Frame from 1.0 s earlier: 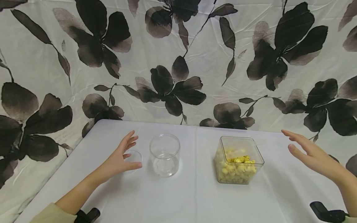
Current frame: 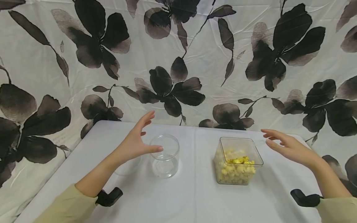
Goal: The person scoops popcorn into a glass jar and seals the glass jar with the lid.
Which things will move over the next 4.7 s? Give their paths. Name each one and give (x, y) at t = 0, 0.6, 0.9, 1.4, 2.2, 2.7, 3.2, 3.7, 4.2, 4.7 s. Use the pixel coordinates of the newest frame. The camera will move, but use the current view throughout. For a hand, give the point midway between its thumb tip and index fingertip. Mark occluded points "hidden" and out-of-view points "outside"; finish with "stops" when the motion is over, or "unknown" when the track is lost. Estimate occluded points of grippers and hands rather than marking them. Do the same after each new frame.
translucent plastic scoop: (237, 154) (237, 154) (237, 154) (239, 154) (246, 145) (248, 152) stops
left hand: (154, 128) (197, 137) (212, 144) (221, 150) stops
right hand: (257, 136) (246, 140) (245, 141) (248, 148) (253, 143) (245, 147) (239, 149) (243, 144) (242, 143) (242, 141)

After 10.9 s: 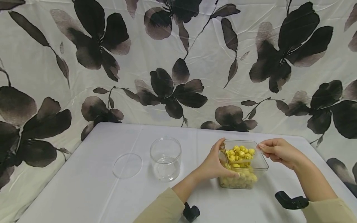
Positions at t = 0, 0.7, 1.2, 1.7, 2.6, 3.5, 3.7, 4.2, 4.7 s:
translucent plastic scoop: (243, 155) (244, 154) (244, 155) (246, 155) (247, 153) (251, 151) (251, 151) (252, 147) (248, 144)
left hand: (226, 153) (226, 153) (226, 154) (226, 154) (225, 154) (220, 153) (220, 152) (214, 148) (188, 140)
right hand: (251, 147) (254, 149) (256, 150) (259, 151) (260, 149) (265, 148) (265, 147) (266, 143) (262, 140)

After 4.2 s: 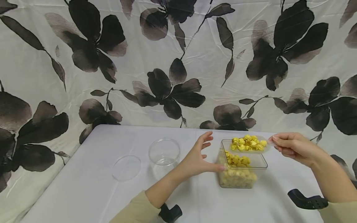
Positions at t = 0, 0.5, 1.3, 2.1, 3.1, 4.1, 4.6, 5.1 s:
translucent plastic scoop: (250, 145) (246, 142) (229, 136) (202, 135) (178, 144) (167, 151) (170, 148) (170, 149)
left hand: (212, 146) (186, 139) (147, 145) (155, 153) stops
right hand: (264, 141) (260, 138) (242, 132) (216, 129) (188, 134) (174, 135) (174, 135) (172, 139)

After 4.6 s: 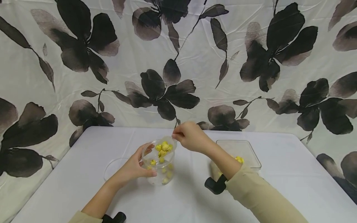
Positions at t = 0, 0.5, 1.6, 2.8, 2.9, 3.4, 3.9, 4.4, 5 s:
translucent plastic scoop: (165, 150) (164, 151) (164, 152) (169, 149) (170, 148) (175, 144) (186, 139) (197, 135) (214, 132)
left hand: (150, 156) (150, 156) (151, 157) (151, 156) (151, 156) (150, 155) (149, 153) (145, 148) (152, 141)
right hand: (168, 137) (166, 141) (168, 143) (178, 139) (180, 139) (186, 136) (197, 132) (209, 129) (227, 128)

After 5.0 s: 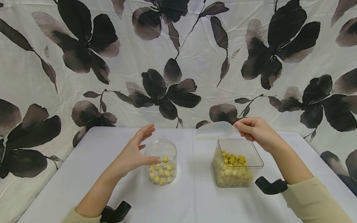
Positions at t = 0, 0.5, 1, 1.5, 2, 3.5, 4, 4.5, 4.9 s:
translucent plastic scoop: (215, 131) (227, 130) (237, 132) (242, 138) (242, 143) (240, 155) stops
left hand: (154, 140) (165, 138) (183, 143) (205, 151) (217, 154) (221, 153) stops
right hand: (228, 126) (241, 128) (251, 129) (256, 130) (251, 133) (236, 146) stops

